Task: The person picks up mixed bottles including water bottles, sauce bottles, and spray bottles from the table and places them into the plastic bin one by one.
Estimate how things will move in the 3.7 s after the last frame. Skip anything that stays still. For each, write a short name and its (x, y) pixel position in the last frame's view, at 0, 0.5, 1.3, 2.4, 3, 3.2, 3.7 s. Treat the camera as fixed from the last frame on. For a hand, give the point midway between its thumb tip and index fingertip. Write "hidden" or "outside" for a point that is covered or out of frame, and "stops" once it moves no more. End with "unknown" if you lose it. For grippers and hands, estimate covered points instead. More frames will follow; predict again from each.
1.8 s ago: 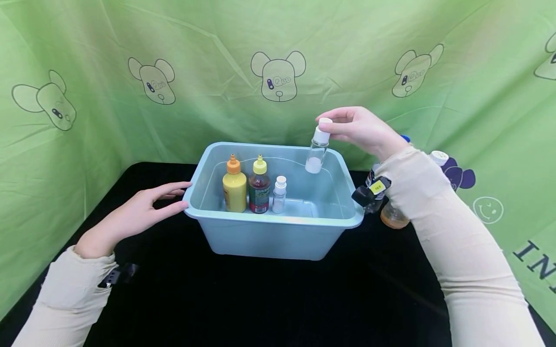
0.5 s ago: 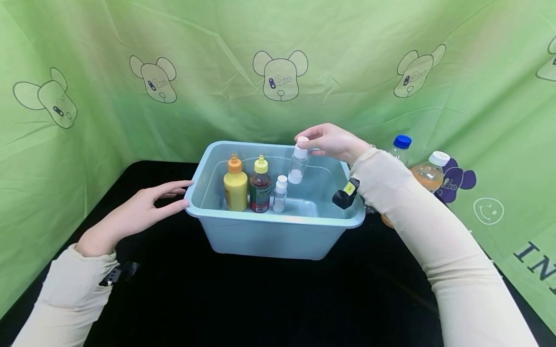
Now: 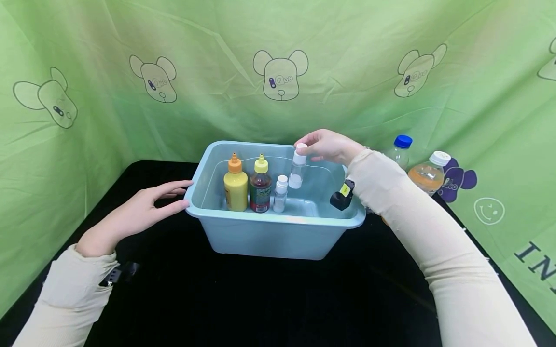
small clear bottle with white cap: (298, 167) (297, 175) (294, 183) (293, 193) stops
right hand: (311, 152) (309, 161) (306, 169) (306, 180) (305, 179) (304, 174) (304, 154)

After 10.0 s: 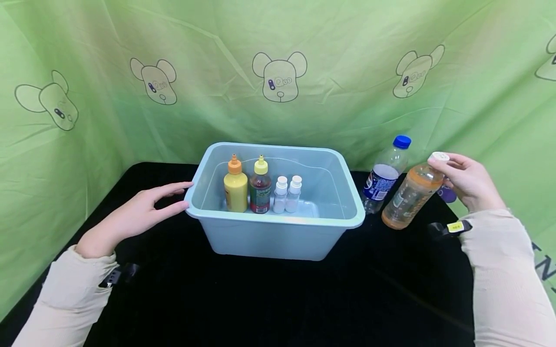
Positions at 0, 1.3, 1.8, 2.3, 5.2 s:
orange-labelled drink bottle with white cap: (413, 195) hidden hidden (427, 172) (391, 142)

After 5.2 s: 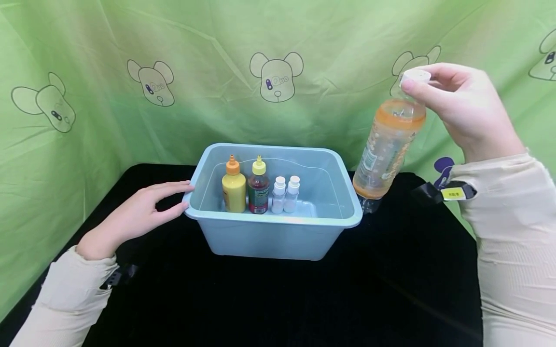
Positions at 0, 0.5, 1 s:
right hand: (422, 86) (415, 77) unknown

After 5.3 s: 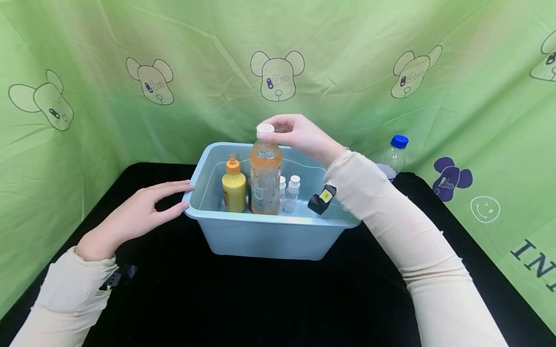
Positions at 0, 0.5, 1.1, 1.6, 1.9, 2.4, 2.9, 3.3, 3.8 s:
orange-labelled drink bottle with white cap: hidden hidden (248, 181) (243, 183) (241, 185) (237, 188) stops

